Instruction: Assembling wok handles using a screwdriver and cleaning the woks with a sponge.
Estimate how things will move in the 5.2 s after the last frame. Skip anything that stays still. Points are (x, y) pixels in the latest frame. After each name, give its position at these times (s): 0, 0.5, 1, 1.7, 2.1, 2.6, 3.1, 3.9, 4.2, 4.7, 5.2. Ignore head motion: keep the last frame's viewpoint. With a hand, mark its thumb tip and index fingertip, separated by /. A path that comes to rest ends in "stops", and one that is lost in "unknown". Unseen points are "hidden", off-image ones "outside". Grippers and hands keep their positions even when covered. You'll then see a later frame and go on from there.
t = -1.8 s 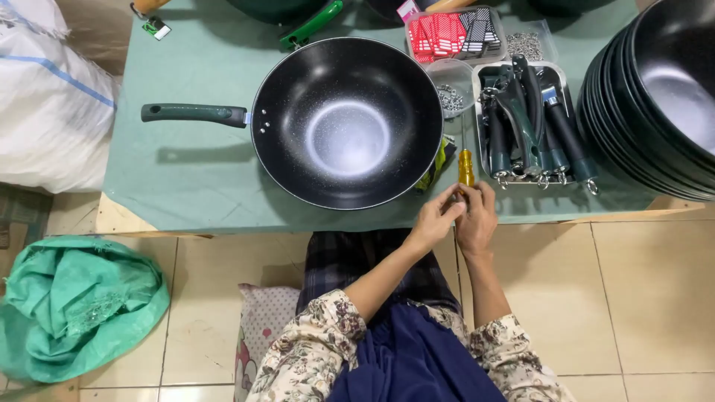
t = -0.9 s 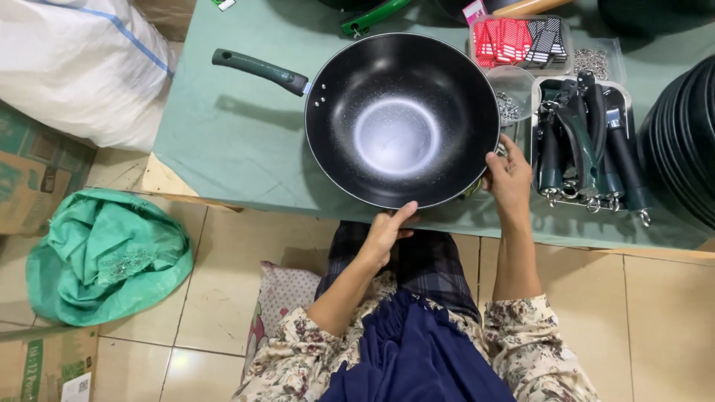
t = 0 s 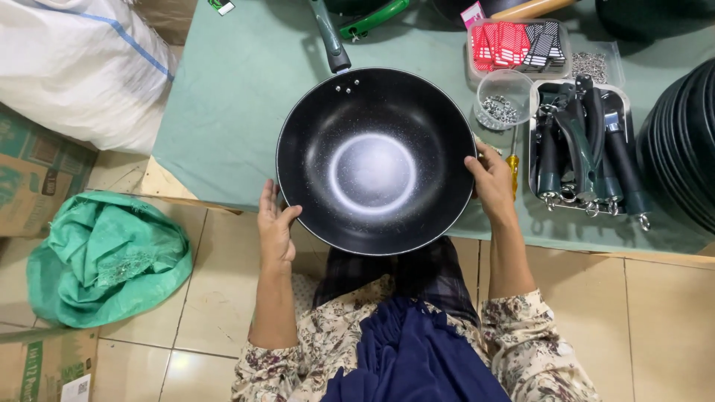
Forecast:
black speckled wok with dark green handle: (377, 161) (360, 171) (352, 147) (356, 120) (359, 115) (357, 116) (358, 107) stops
left hand: (303, 208)/(267, 179) (291, 211)/(266, 192) (317, 201)/(289, 192) (280, 124)/(269, 106) (278, 89)/(263, 71) (455, 153)/(466, 119) (453, 143)/(464, 122) (554, 73)/(570, 65) (561, 75)/(578, 64) (561, 45)/(578, 30) (539, 55)/(529, 62)
right hand: (467, 158)/(468, 145) (429, 227)/(450, 191) (368, 230)/(375, 217) (429, 194)/(422, 183) (545, 129)/(537, 118) (519, 143)/(516, 122) (549, 108)/(544, 104) (578, 79)/(582, 70) (583, 76)/(588, 78) (621, 9)/(616, 5) (553, 58)/(546, 43)

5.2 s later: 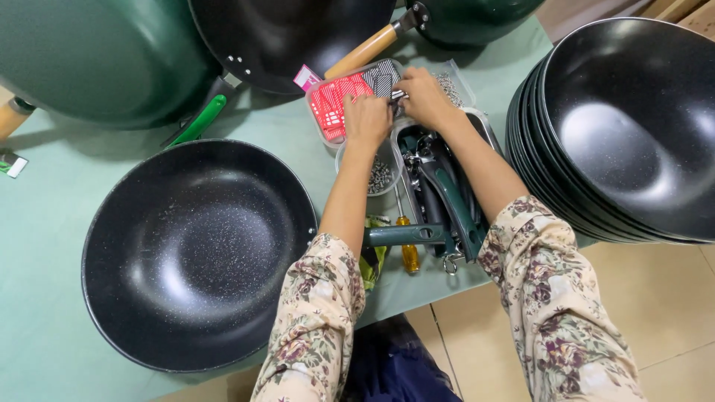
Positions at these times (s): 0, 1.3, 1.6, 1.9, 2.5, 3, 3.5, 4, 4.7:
black speckled wok with dark green handle: (201, 255) (204, 256) (203, 260) (199, 272) stops
black-and-white striped tag: (397, 96) (437, 241) (417, 267) (365, 351) outside (355, 392) outside outside outside
left hand: (390, 104)/(385, 111) (394, 296)/(401, 271) (386, 328)/(390, 294) (345, 327)/(364, 319) (342, 371)/(354, 362) (336, 381)/(345, 366) (340, 397)/(352, 382) (333, 392)/(346, 378) (349, 382)/(359, 370)
right hand: (405, 100)/(393, 87) (435, 261)/(434, 251) (420, 285)/(417, 275) (378, 348)/(372, 350) (359, 389)/(355, 390) (372, 379)/(364, 376) (354, 380)/(350, 382) (358, 373)/(359, 373) (355, 366)/(359, 373)

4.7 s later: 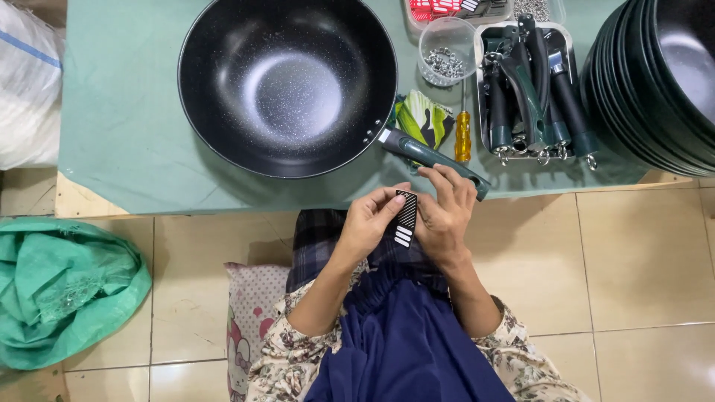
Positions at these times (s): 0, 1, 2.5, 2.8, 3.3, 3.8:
black-and-white striped tag: (406, 219) (396, 224) (394, 225) (400, 226) (409, 229) (424, 230)
left hand: (403, 197)/(411, 194) (397, 199)/(410, 197) (406, 201)/(416, 191) (410, 201)/(413, 192) (408, 201)/(409, 197) (426, 202)/(426, 199)
right hand: (410, 188)/(411, 197) (418, 205)/(426, 205) (415, 203)/(423, 178) (415, 203)/(421, 176) (414, 200)/(416, 182) (432, 206)/(429, 194)

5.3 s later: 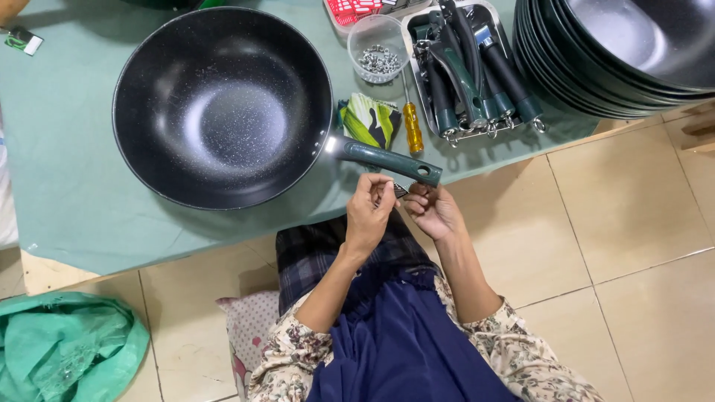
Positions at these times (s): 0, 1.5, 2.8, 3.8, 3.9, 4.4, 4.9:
black-and-white striped tag: (399, 191) hidden hidden hidden hidden (417, 189) hidden
small metal ball chain: (378, 201) hidden hidden hidden hidden (415, 187) (426, 174)
left hand: (389, 186)/(391, 181) (433, 187)/(427, 184) (419, 188)/(423, 182) (410, 186)/(417, 184) (409, 185)/(416, 184) (409, 188)/(412, 186) (415, 177)/(424, 166)
right hand: (421, 185)/(429, 188) (458, 152)/(413, 164) (440, 171)/(426, 170) (413, 173)/(415, 167) (411, 174)/(415, 171) (430, 171)/(429, 172) (432, 173)/(429, 174)

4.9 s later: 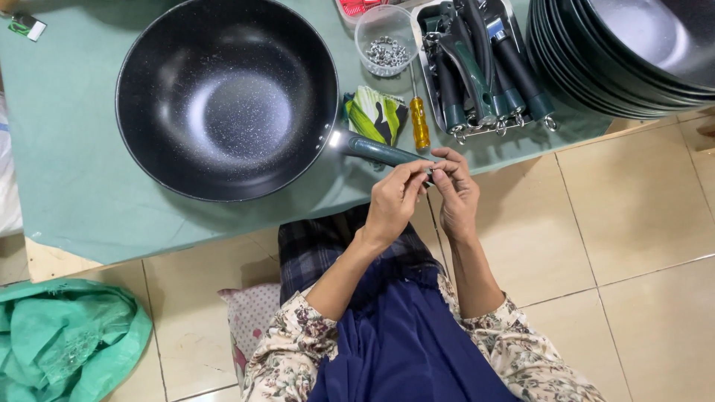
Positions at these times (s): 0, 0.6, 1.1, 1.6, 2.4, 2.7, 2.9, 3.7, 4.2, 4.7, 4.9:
left hand: (420, 174)/(429, 162) (426, 172)/(432, 141) (431, 177)/(435, 154) (426, 173)/(426, 166) (426, 170)/(421, 170) (426, 168)/(420, 169) (427, 169)/(421, 168) (425, 165)/(423, 160) stops

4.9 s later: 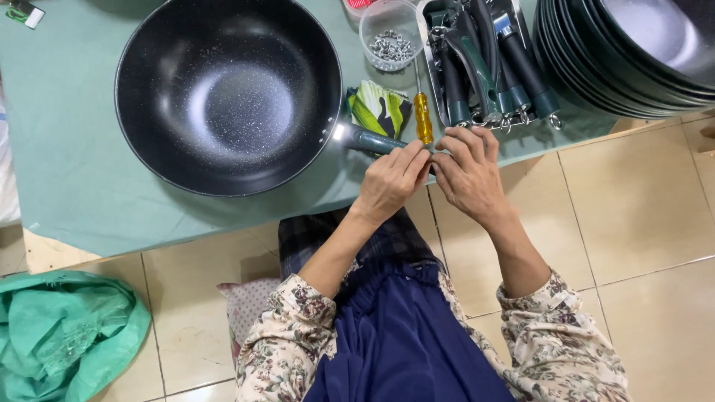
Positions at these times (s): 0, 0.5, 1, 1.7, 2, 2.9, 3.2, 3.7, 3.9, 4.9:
black-and-white striped tag: hidden hidden (415, 171) (412, 171) (411, 171) (410, 173) (411, 173) (428, 184) (430, 182) (409, 175)

